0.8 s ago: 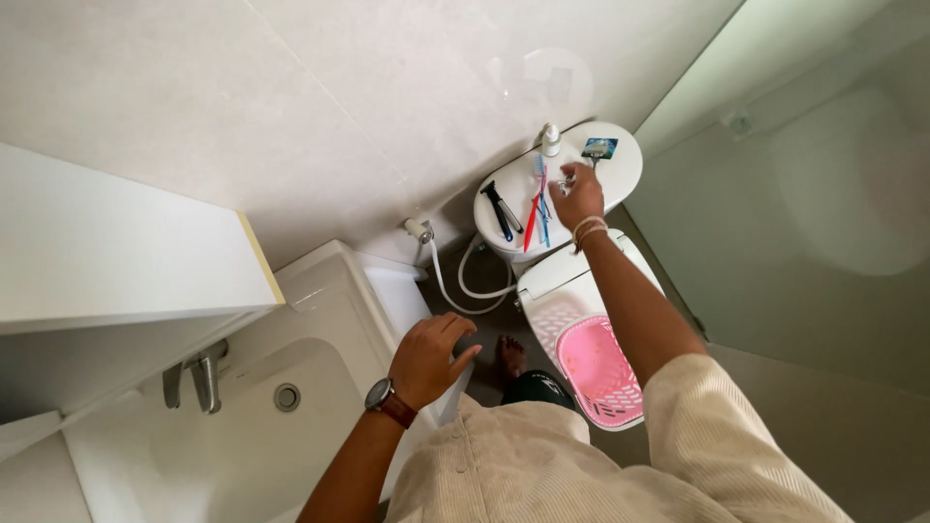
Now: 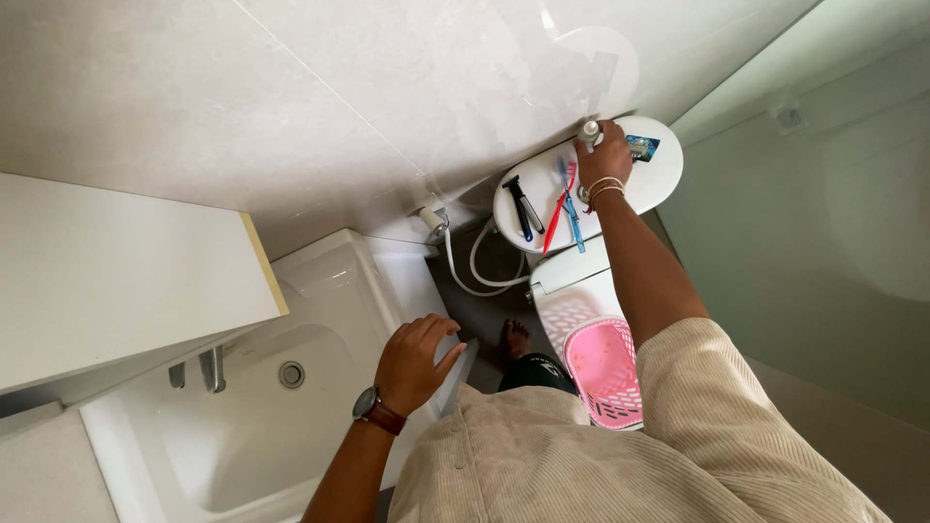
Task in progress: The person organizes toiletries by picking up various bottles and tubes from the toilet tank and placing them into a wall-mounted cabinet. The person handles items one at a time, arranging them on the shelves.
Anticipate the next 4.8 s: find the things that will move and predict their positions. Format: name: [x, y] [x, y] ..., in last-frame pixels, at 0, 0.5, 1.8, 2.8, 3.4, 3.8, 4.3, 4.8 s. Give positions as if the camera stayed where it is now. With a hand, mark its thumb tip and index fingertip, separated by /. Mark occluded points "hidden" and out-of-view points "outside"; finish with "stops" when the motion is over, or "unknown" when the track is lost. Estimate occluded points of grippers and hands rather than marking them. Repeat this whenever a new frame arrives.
small white-capped dropper bottle: [591, 137] [579, 183] outside outside outside outside outside outside
left hand: [462, 344]/[459, 331] [470, 353]/[465, 338] outside outside outside outside outside outside
right hand: [577, 143]/[595, 130] [559, 186]/[579, 165] outside outside outside outside outside outside

